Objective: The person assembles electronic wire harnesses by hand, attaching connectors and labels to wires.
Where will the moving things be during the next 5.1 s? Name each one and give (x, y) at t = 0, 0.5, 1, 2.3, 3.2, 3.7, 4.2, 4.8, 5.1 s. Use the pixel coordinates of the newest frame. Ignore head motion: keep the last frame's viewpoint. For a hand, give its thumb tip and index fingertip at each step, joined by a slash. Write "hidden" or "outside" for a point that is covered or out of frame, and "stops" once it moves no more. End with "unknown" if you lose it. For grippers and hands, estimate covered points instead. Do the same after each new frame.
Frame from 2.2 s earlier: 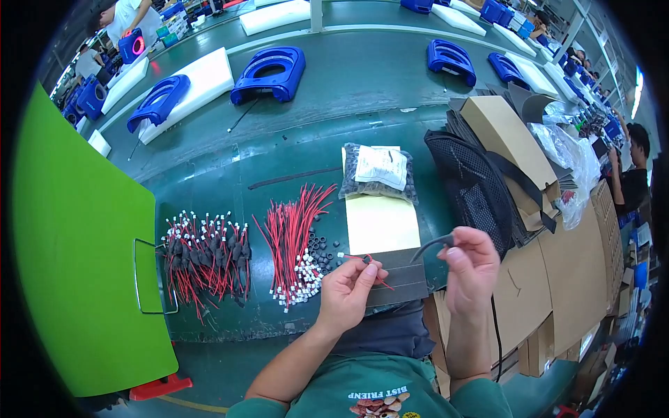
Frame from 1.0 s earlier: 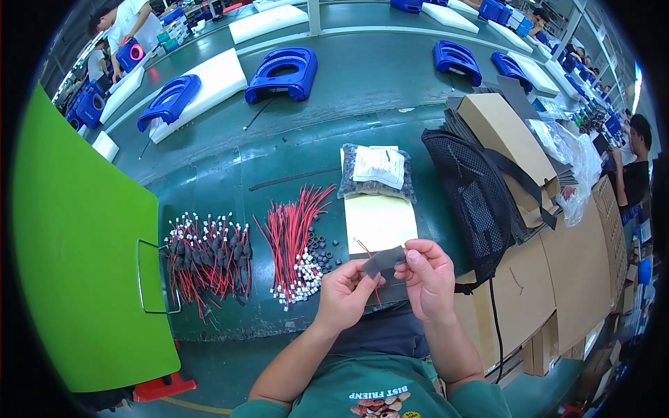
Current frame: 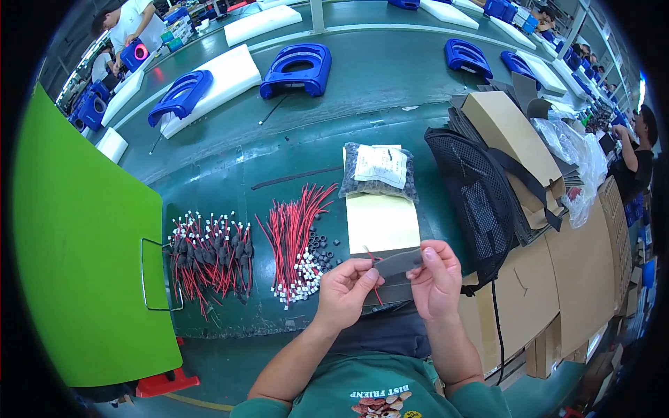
dark gray foam strip: (397, 263) (391, 272) (378, 286) (375, 279) (373, 281) (368, 279) (369, 294) (375, 299) (376, 296)
red-black wire with connector and ferrite ring: (374, 274) (373, 279) (360, 294) (356, 291) (359, 287) (343, 286) (348, 296) (356, 299) (356, 299)
left hand: (374, 271)/(378, 264) (377, 281)/(384, 274) (378, 302)/(385, 286) (354, 281)/(367, 299) (357, 279)/(365, 304) (342, 280)/(355, 296) (342, 289)/(359, 306) (352, 295)/(359, 316) (354, 294)/(360, 315)
right hand: (430, 249)/(425, 243) (429, 271)/(425, 258) (416, 287)/(414, 272) (402, 277)/(401, 260) (389, 272)/(388, 258) (393, 281)/(395, 263) (388, 291)/(390, 264) (392, 288)/(394, 268) (396, 288)/(400, 263)

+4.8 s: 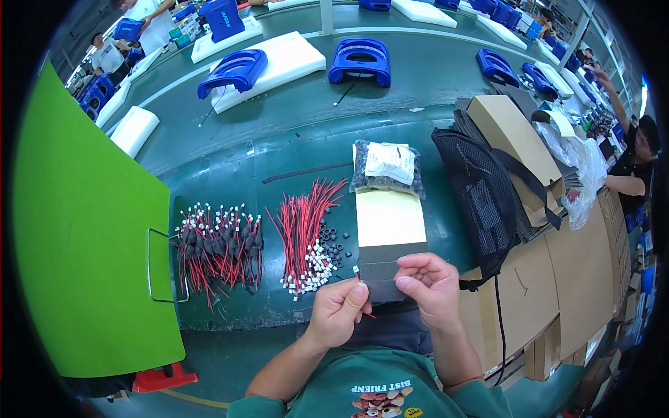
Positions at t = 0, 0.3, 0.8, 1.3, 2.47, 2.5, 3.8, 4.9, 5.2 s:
dark gray foam strip: (383, 289) (383, 287) (380, 291) (377, 282) (371, 288) (371, 288) (373, 287) (366, 285) (368, 285)
left hand: (361, 285)/(366, 306) (362, 284)/(367, 306) (362, 289)/(369, 304) (359, 271)/(368, 279) (356, 283)/(368, 275) (356, 283)/(369, 276) (364, 282)/(373, 270) (364, 286)/(364, 280) (362, 281)/(366, 276)
right hand: (399, 279)/(400, 259) (403, 278)/(406, 255) (393, 280)/(395, 257) (396, 282)/(396, 261) (387, 281)/(388, 263) (386, 281)/(387, 262) (382, 281)/(382, 263) (375, 281)/(375, 265) (375, 282)/(375, 266)

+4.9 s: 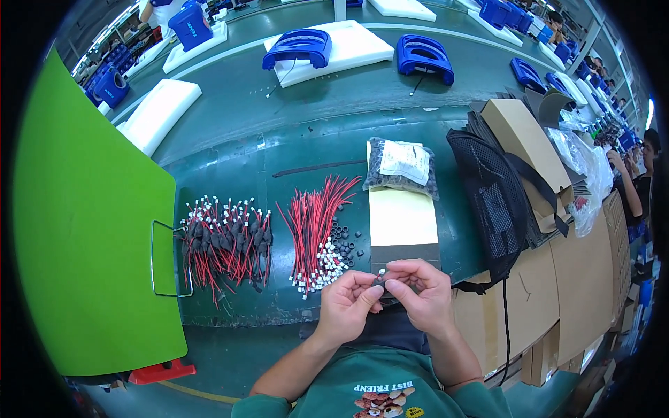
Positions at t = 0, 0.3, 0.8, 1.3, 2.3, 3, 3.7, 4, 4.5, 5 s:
dark gray foam strip: (380, 285) (382, 285) (383, 282) (385, 285) (387, 284) (391, 298) (260, 278) (216, 266) (206, 252) (197, 238)
red-black wire with connector and ferrite ring: (378, 286) (381, 284) (383, 282) (385, 284) (387, 285) (391, 297) (360, 292) (217, 268) (207, 238) (197, 238)
left hand: (378, 286)/(378, 280) (376, 281)/(380, 276) (383, 284)/(385, 275) (380, 284)/(388, 281) (383, 285)/(394, 294) (386, 295)/(391, 304) (346, 283)/(360, 304) (220, 270)/(229, 273) (211, 238)/(209, 242) (202, 253)/(196, 247)
right hand: (391, 281)/(391, 264) (390, 282)/(390, 266) (392, 280)/(392, 265) (395, 279)/(396, 264) (399, 283)/(393, 269) (394, 290)/(394, 285) (388, 274)/(386, 269) (455, 228)/(456, 226) stops

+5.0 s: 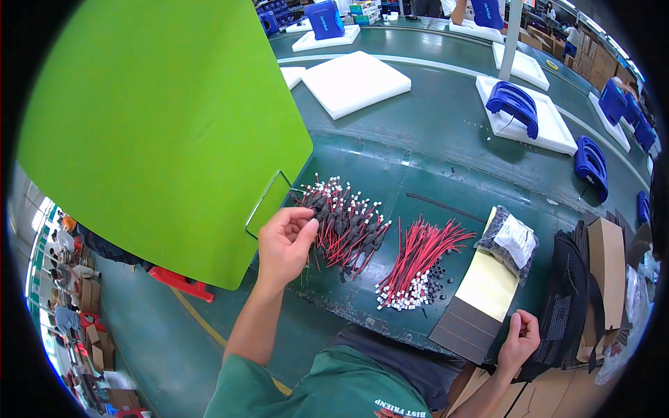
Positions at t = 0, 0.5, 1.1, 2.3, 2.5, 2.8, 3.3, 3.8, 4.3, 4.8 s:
left hand: (316, 223)/(313, 214) (327, 268)/(332, 249) (355, 266)/(358, 258) (366, 301)/(377, 283) (368, 304)/(375, 284) (368, 308)/(375, 286) (367, 309)/(373, 285) (368, 306)/(368, 288) (382, 293)/(375, 283) (374, 311)/(370, 301)

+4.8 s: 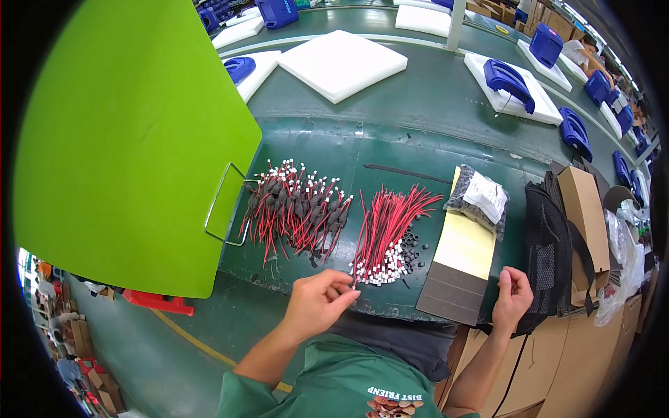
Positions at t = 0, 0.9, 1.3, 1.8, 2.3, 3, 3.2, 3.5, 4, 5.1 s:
red-black wire with white connector: (356, 271) (460, 297) (458, 253) (471, 261) (449, 294) (432, 296) (444, 302) (457, 307) (456, 313) (452, 323)
small black ferrite ring: hidden hidden hidden hidden (443, 283) (411, 270) (429, 277) (443, 278) (447, 290) hidden
left hand: (353, 290)/(347, 280) (424, 249)/(425, 241) (415, 240)/(418, 236) (414, 261)/(417, 258) (436, 284)/(440, 274) (407, 269)/(419, 252) (426, 281)/(437, 265) (441, 284)/(450, 266) (447, 290)/(454, 283) (431, 326)/(434, 320)
right hand: (504, 273)/(504, 272) (472, 263)/(463, 259) (462, 265)/(458, 250) (473, 270)/(468, 254) (452, 301)/(456, 295) (449, 316)/(449, 319) (461, 325)/(460, 327) (474, 332)/(471, 333) (467, 339)/(464, 328) (485, 309)/(480, 304)

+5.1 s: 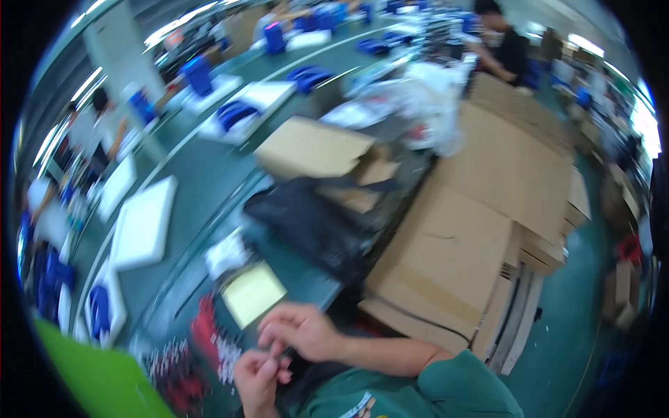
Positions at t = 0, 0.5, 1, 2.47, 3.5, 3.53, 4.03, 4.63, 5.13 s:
red-black wire with white connector: (274, 351) (267, 337) (253, 330) (242, 334) (279, 372) (280, 373) (258, 329) (258, 339) (264, 339)
small black ferrite ring: hidden (274, 347) (255, 334) (245, 335) hidden hidden (260, 330) (258, 344) (264, 343)
left hand: (274, 362)/(274, 357) (263, 346)/(269, 343) (246, 335)/(252, 331) (242, 341)/(243, 331) (280, 371)/(284, 366) (284, 373)/(285, 367) (267, 342)/(277, 335) (263, 346)/(267, 343) (270, 348)/(275, 346)
right hand: (270, 326)/(263, 328) (275, 318)/(270, 318) (265, 334)/(264, 331) (254, 345)/(246, 336) (258, 339)/(268, 343) (263, 344)/(272, 347) (277, 365)/(270, 358) (269, 327)/(261, 320) (267, 329)/(257, 321)

